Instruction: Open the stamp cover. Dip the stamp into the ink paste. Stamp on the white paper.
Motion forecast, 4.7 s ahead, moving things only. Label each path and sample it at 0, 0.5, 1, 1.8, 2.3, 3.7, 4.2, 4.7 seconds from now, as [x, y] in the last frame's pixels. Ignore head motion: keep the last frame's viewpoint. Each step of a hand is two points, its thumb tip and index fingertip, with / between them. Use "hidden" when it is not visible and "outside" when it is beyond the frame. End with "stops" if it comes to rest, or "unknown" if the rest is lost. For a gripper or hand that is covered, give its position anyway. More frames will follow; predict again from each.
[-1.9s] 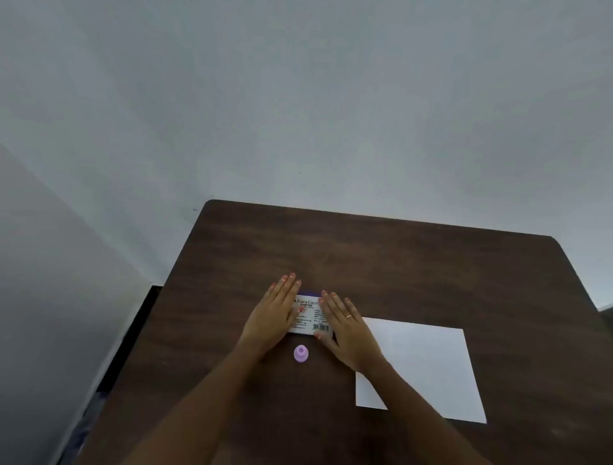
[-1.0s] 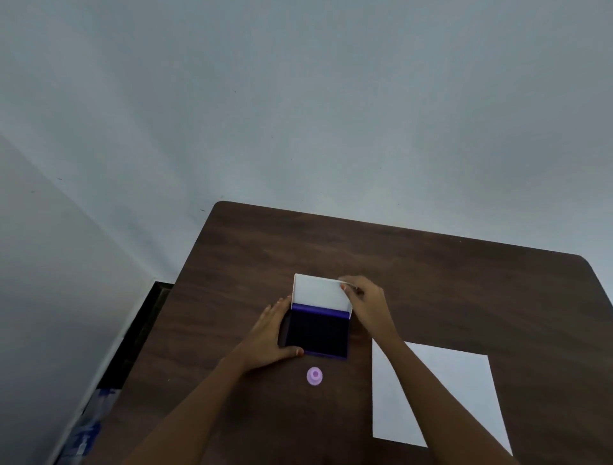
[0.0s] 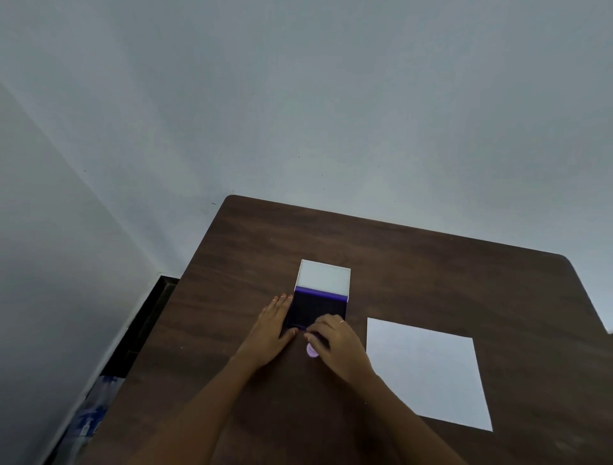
small pink stamp: [312, 349] [317, 342] [335, 335] [328, 310] [307, 299] [307, 301] [378, 314] [396, 328]
round stamp cover with yellow smiley: hidden [308, 349] [315, 340] [316, 370] stops
left hand: [296, 327]/[289, 291] [312, 353]/[311, 333] [321, 348]/[319, 337] [299, 333]/[295, 306] [309, 329]/[289, 284] [311, 328]/[292, 287] [350, 348]/[349, 316] [387, 399]/[378, 344]
right hand: [307, 336]/[307, 329] [309, 342]/[309, 337] [334, 333]/[328, 335] [328, 305]/[332, 304] [303, 294]/[307, 288] [304, 296]/[307, 293] [383, 312]/[379, 310] [398, 323]/[401, 322]

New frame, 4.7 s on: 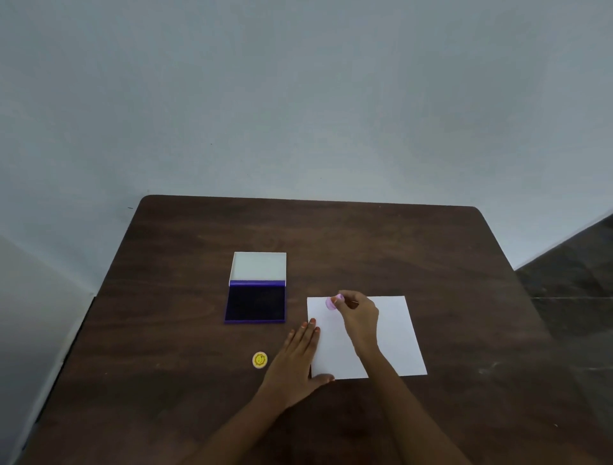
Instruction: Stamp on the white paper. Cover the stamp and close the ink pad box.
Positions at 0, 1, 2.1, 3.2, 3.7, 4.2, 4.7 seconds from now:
small pink stamp: [334, 301] [319, 305] [323, 302] [341, 304] [285, 335] [258, 326] [252, 329]
round stamp cover with yellow smiley: [260, 360] [260, 360] [260, 360] [260, 360] [261, 360] [248, 330] [245, 334]
left hand: [332, 370]/[318, 321] [330, 365]/[317, 322] [329, 365]/[317, 321] [317, 357]/[311, 323] [269, 359]/[269, 346] [246, 330]/[251, 326] [248, 334]/[253, 326]
right hand: [333, 297]/[337, 295] [315, 303]/[319, 299] [320, 299]/[325, 297] [343, 302]/[343, 305] [289, 334]/[287, 330] [258, 320]/[263, 317] [245, 327]/[255, 323]

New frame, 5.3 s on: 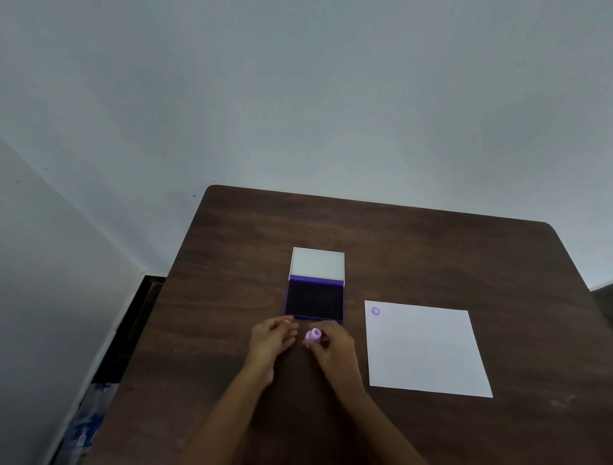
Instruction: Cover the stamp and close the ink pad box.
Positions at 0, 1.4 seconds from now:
left hand: [291, 324]/[293, 319] [291, 266]/[288, 254]
right hand: [304, 331]/[305, 333] [348, 263]/[349, 260]

